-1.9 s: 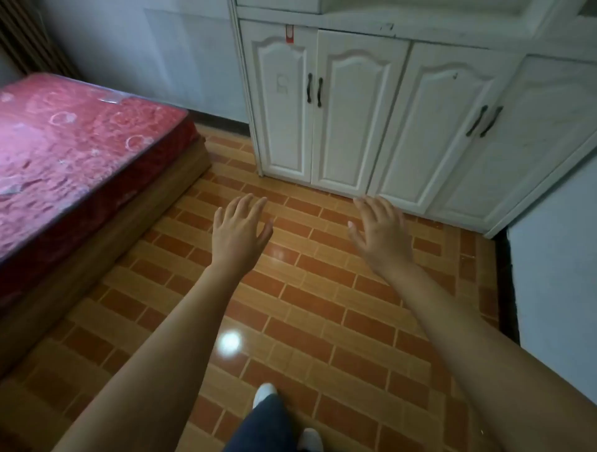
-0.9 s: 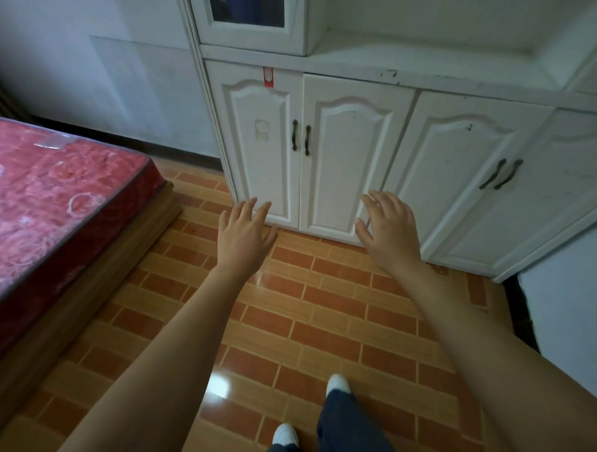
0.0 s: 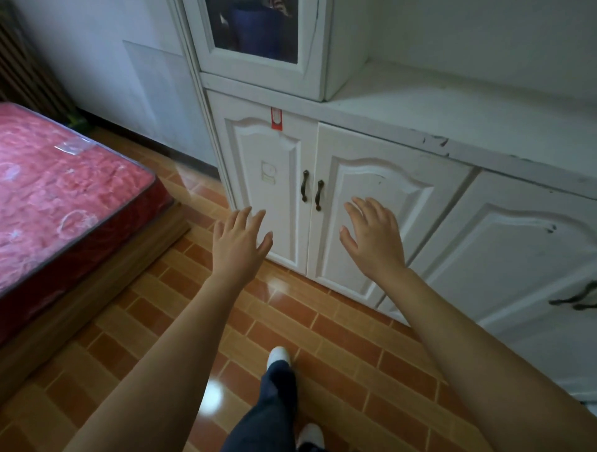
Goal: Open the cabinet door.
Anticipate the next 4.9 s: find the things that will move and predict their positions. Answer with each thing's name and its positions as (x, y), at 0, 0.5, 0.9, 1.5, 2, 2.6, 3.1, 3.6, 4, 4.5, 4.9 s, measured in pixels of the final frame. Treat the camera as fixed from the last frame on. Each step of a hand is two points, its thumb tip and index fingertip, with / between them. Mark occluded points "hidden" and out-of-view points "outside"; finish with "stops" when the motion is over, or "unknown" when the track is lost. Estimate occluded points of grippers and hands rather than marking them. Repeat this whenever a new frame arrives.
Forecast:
white glass-paned cabinet door: (255, 39) (255, 39) (255, 39) (255, 39) (255, 39) (255, 39) (255, 39) outside outside outside outside
left hand: (270, 231)/(261, 208) (275, 168)/(268, 153) (274, 150)/(266, 136) (282, 64)/(271, 43) outside (263, 9)/outside (284, 49)/(265, 18) (330, 64)/(296, 15) (325, 61)/(295, 15) (322, 57)/(291, 8) (311, 65)/(279, 8)
right hand: (344, 226)/(349, 206) (328, 160)/(335, 152) (327, 141)/(332, 134) (346, 54)/(349, 42) outside outside outside outside outside outside outside

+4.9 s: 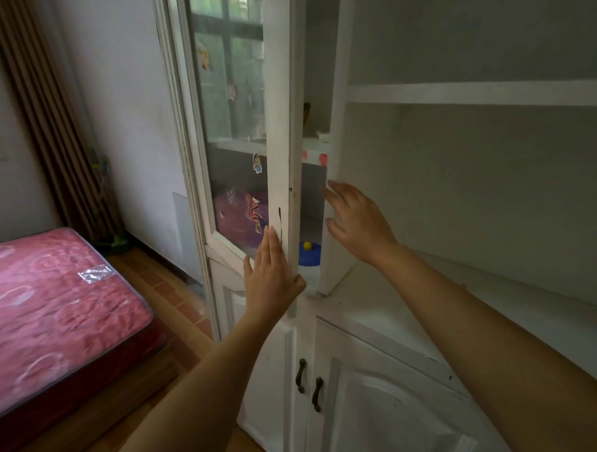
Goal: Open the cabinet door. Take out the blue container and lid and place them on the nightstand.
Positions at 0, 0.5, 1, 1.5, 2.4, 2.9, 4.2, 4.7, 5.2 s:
white glass-paned cabinet door: (239, 135) (218, 153) (191, 178) (139, 165) (116, 152) (152, 176) stops
left hand: (303, 274)/(270, 226) (273, 293)/(241, 239) (230, 307)/(198, 256) (136, 313)/(90, 270) (1, 303)/(2, 248) (25, 292)/(3, 245) (267, 287)/(264, 263) (255, 268)/(256, 246) (247, 254)/(251, 233)
right hand: (326, 217)/(322, 184) (296, 240)/(292, 210) (255, 263)/(247, 233) (201, 269)/(184, 238) (125, 257)/(93, 219) (121, 256)/(90, 222) (335, 281)/(325, 256) (311, 276)/(309, 252) (289, 263)/(291, 241)

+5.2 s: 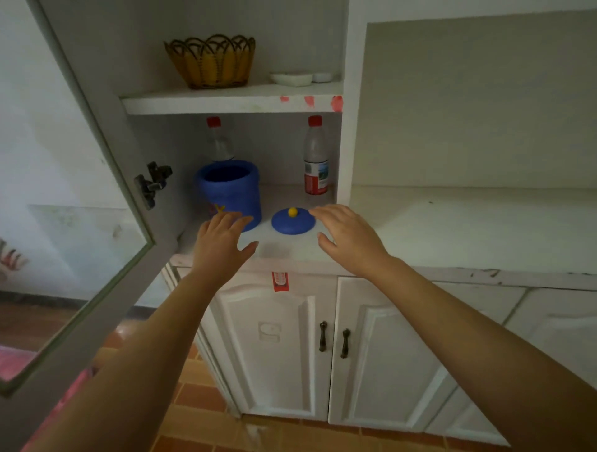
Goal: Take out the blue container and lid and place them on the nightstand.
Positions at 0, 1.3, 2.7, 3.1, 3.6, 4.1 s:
blue container: (230, 194) (233, 194) (221, 195) (218, 199) (245, 259) outside
blue lid with yellow knob: (293, 220) (287, 220) (282, 217) (282, 224) (347, 288) (405, 429)
left hand: (255, 242)/(247, 216) (233, 201)/(220, 182) (229, 209)/(220, 198) (227, 215)/(218, 201) (264, 288)/(251, 269) outside
right hand: (323, 232)/(313, 209) (290, 216)/(291, 205) (289, 205)/(286, 203) (287, 211)/(285, 208) (356, 271)/(345, 261) (424, 401)/(398, 381)

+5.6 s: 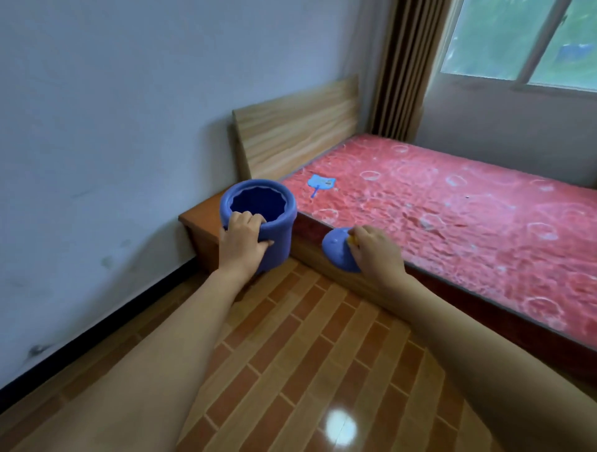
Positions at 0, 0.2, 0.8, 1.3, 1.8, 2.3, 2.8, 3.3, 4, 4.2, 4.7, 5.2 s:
blue container: (260, 224) (252, 228) (220, 187) (216, 168) (223, 149) (213, 152) (207, 161) (206, 176) (204, 189) (203, 191) stops
blue lid with yellow knob: (345, 248) (338, 245) (289, 192) (273, 166) (272, 141) (256, 141) (244, 147) (240, 168) (233, 185) (231, 187) (229, 190) (228, 194)
left hand: (269, 237)/(261, 226) (262, 240)/(252, 229) (229, 197)/(221, 189) (223, 176)/(216, 170) (233, 153)/(226, 150) (223, 155)/(217, 153) (216, 165)/(211, 162) (215, 180)/(211, 178) (214, 193)/(209, 191) (213, 195)/(209, 193) stops
right hand: (355, 239)/(357, 238) (348, 236)/(349, 235) (296, 184)/(298, 186) (280, 160)/(280, 162) (276, 137)/(275, 138) (259, 138)/(258, 139) (251, 148)/(249, 147) (242, 166)/(240, 167) (235, 184)/(233, 185) (234, 186)/(231, 186) (232, 189)/(229, 189) (232, 192)/(229, 193)

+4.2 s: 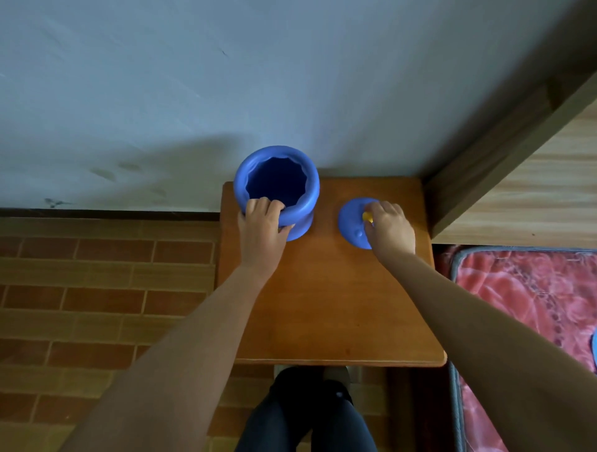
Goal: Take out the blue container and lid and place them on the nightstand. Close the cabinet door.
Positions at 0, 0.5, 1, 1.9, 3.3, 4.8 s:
blue lid with yellow knob: (362, 222) (352, 222) (349, 220) (353, 221) (353, 221) hidden
left hand: (286, 225)/(279, 217) (284, 235)/(278, 223) (285, 231)/(278, 220) (281, 235)/(264, 198) unknown
right hand: (374, 221)/(370, 210) (365, 220)/(361, 210) (361, 220)/(357, 211) (373, 220)/(369, 199) unknown

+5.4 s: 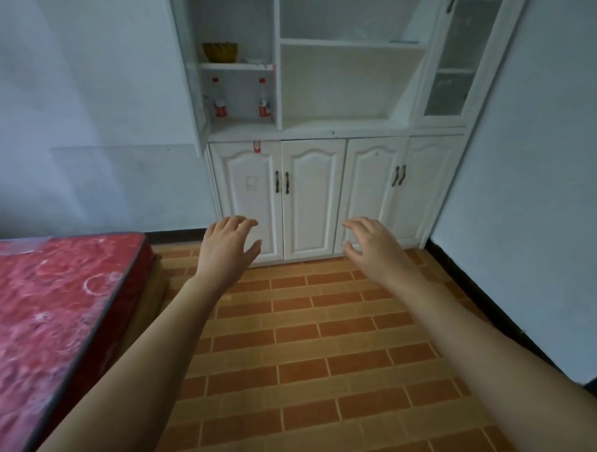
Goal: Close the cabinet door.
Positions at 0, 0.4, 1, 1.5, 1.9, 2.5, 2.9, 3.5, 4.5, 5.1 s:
white glass-paned cabinet door: (189, 75) (189, 75) (189, 75) (189, 75) (189, 75) (189, 75) (189, 75) (189, 75) (189, 62) (188, 70)
left hand: (260, 239)/(255, 220) (252, 229)/(245, 211) (255, 169)/(250, 156) (253, 152)/(248, 143) (262, 134)/(256, 126) (246, 131)/(239, 124) (234, 131)/(228, 123) (221, 146)/(212, 137) (198, 118)/(179, 101) (196, 119)/(185, 108)
right hand: (346, 239)/(344, 221) (337, 230)/(335, 214) (314, 172)/(314, 162) (302, 151)/(301, 143) (305, 130)/(303, 124) (284, 126)/(281, 120) (268, 124)/(264, 119) (247, 127)/(239, 122) (235, 118)/(229, 113) (248, 126)/(242, 121)

